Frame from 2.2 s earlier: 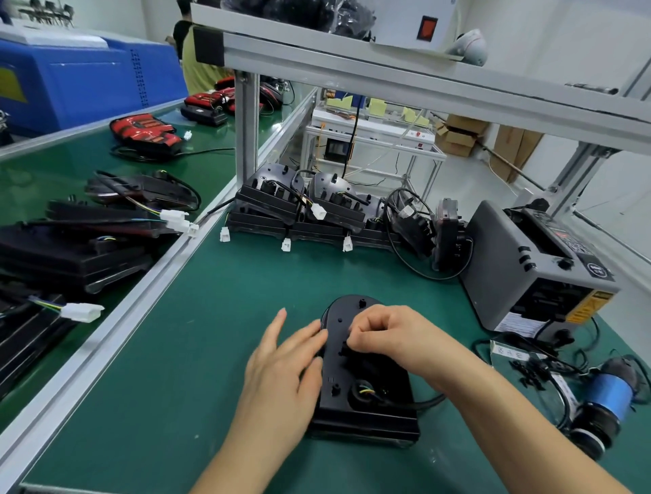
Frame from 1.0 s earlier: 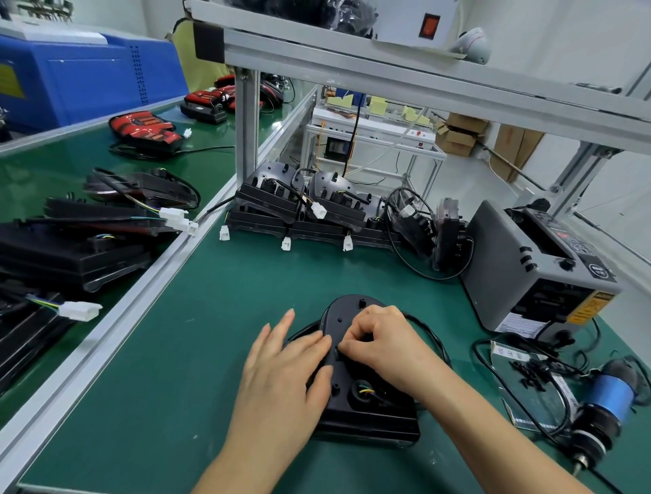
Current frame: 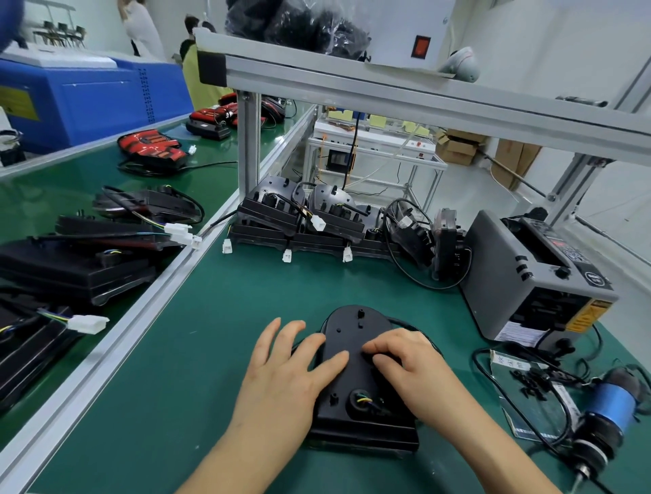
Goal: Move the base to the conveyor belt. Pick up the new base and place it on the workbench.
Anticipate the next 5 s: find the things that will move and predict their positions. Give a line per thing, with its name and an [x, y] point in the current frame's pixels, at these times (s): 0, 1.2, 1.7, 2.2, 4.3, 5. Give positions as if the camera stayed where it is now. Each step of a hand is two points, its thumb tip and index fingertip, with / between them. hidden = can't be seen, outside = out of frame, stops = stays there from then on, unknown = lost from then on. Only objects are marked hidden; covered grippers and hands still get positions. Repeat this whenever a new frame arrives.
black plastic base with cable: [360, 382] [360, 382] [369, 381] [363, 374] hidden [28, 271]
left hand: [298, 405]/[339, 363] [308, 357]/[292, 377] [337, 389]/[322, 362] [333, 391]/[302, 362] unknown
right hand: [371, 352]/[355, 347] [415, 390]/[416, 364] [393, 374]/[400, 352] [393, 360]/[391, 336] unknown

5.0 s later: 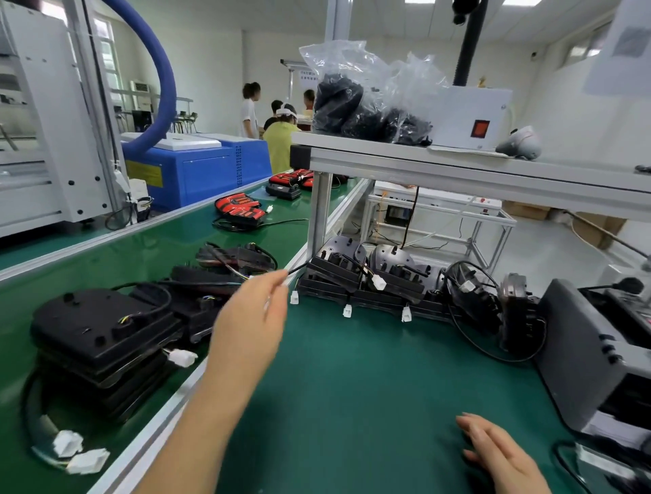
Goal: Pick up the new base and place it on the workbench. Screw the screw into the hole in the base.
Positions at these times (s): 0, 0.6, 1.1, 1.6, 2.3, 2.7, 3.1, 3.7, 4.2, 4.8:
black plastic base with cable: [518, 315] [515, 303] [517, 306] [521, 281] [393, 382] [395, 439] [403, 452] [412, 457] [414, 462] [414, 462]
left hand: [280, 286]/[286, 268] [390, 379]/[391, 373] [390, 379]/[391, 373] [390, 380]/[391, 377] [348, 317]/[379, 361] [373, 388]/[385, 384] [370, 386]/[379, 364] outside/[428, 470] outside/[423, 482] outside/[422, 483]
right hand: [465, 431]/[450, 426] [500, 311]/[531, 296] [513, 287]/[530, 288] [533, 257]/[548, 251] [402, 429]/[401, 383] [379, 475]/[363, 482] [359, 478]/[344, 479] outside/[439, 490] [539, 490]/[525, 468] outside

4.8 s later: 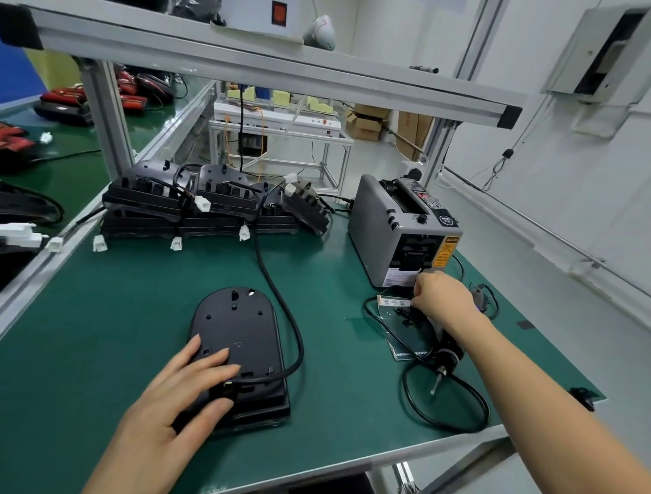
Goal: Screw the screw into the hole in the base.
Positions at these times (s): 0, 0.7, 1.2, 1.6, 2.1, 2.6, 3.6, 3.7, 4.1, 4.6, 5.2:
small black cable clamp: hidden hidden hidden hidden hidden [404, 289] [250, 333] [250, 333] [250, 351] [247, 379] [243, 357]
left hand: [227, 410]/[243, 371] [231, 402]/[241, 368] [227, 410]/[243, 367] [232, 402]/[244, 369] [225, 411]/[243, 368] [235, 381]/[247, 352] [246, 335]/[241, 341] [243, 340]/[242, 340] [238, 346]/[242, 354] [238, 383]/[238, 381] [234, 361]/[234, 364]
right hand: [422, 298]/[421, 294] [417, 299]/[412, 287] [409, 301]/[411, 295] [407, 300]/[411, 298] [427, 287]/[419, 284] [406, 290]/[399, 284] [255, 336]/[247, 326] [255, 339]/[247, 327] [245, 361]/[248, 359] [252, 386]/[258, 392] [247, 361]/[256, 369]

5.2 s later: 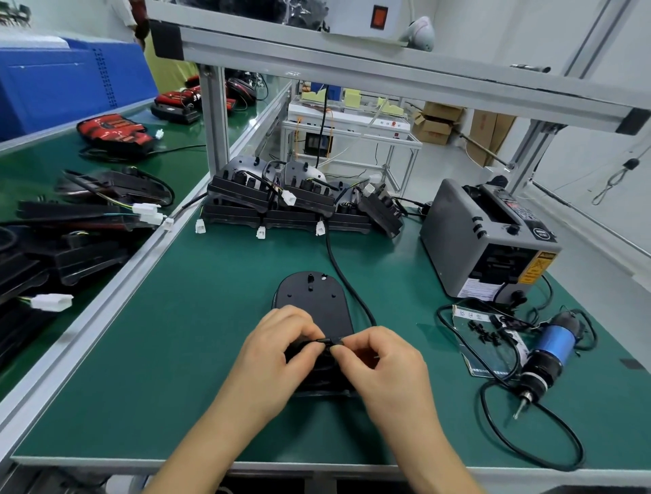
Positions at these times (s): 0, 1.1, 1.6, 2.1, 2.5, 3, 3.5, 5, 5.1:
small black screw: hidden hidden hidden hidden hidden [338, 332] [332, 338] [332, 352] [332, 353]
left hand: [320, 345]/[321, 349] [330, 326]/[328, 334] [336, 333]/[322, 343] [332, 332]/[321, 345] [332, 330]/[320, 344] [332, 328]/[324, 341] [328, 327]/[323, 343] [336, 355]/[329, 354] [335, 355]/[332, 354]
right hand: [330, 348]/[340, 357] [320, 348]/[333, 339] [319, 356]/[333, 346] [475, 322]/[472, 319] [475, 314]/[475, 314] [341, 331]/[342, 334] [327, 335]/[337, 342] [328, 342]/[332, 346] [327, 343]/[333, 348]

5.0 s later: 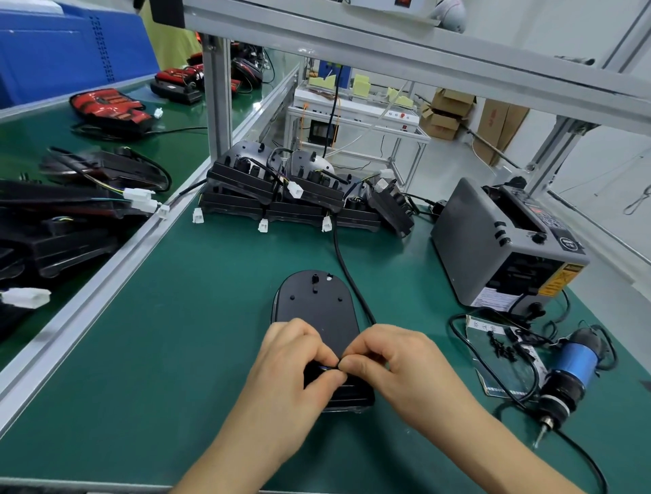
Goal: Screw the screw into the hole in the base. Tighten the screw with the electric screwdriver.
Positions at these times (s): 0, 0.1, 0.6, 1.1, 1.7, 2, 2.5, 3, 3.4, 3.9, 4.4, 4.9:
blue and black electric screwdriver: [572, 372] [572, 372] [572, 372] [572, 372] [572, 372] [572, 372] [572, 372] [572, 372] [573, 375] [597, 367] [633, 315] [486, 230]
left hand: [344, 372]/[338, 372] [343, 373]/[341, 373] [331, 375]/[329, 370] [330, 375]/[327, 372] [358, 371]/[336, 361] [343, 376]/[343, 369] [314, 401]/[332, 382] [317, 396]/[332, 381] [316, 396]/[329, 384] [322, 396]/[330, 384] [318, 400]/[329, 384] [319, 403]/[332, 384]
right hand: [336, 356]/[340, 361] [335, 358]/[341, 364] [337, 361]/[350, 365] [334, 360]/[348, 359] [329, 359]/[347, 360] [331, 360]/[346, 360] [332, 355]/[350, 357] [536, 310]/[555, 329] [557, 344]/[568, 362] [579, 333]/[579, 358] outside/[609, 267] [507, 178]/[480, 186]

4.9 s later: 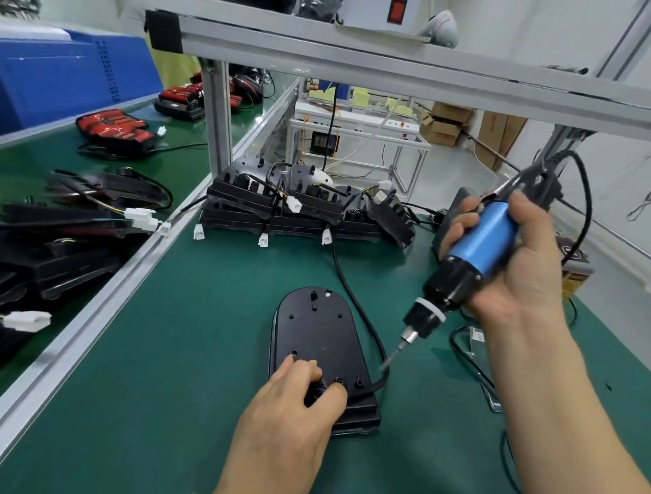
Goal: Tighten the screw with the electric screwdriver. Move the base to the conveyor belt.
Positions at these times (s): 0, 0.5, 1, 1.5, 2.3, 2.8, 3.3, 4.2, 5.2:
blue and black electric screwdriver: [478, 250] [418, 245] [407, 247] [388, 249] [432, 242] [623, 337] [575, 379] [565, 389] [562, 394]
left hand: [320, 423]/[332, 403] [318, 423]/[334, 406] [317, 424]/[334, 401] [317, 430]/[334, 403] [323, 423]/[336, 404] [322, 429]/[342, 408] [328, 404]/[346, 402] [337, 406]/[350, 406] [341, 400]/[347, 403]
right hand: [501, 192]/[475, 200] [419, 202]/[430, 194] [392, 205]/[408, 197] [364, 208]/[377, 199] [421, 194]/[420, 188] [631, 276]/[614, 294] [576, 333]/[574, 357] [567, 347]/[594, 365] [533, 280]/[532, 289]

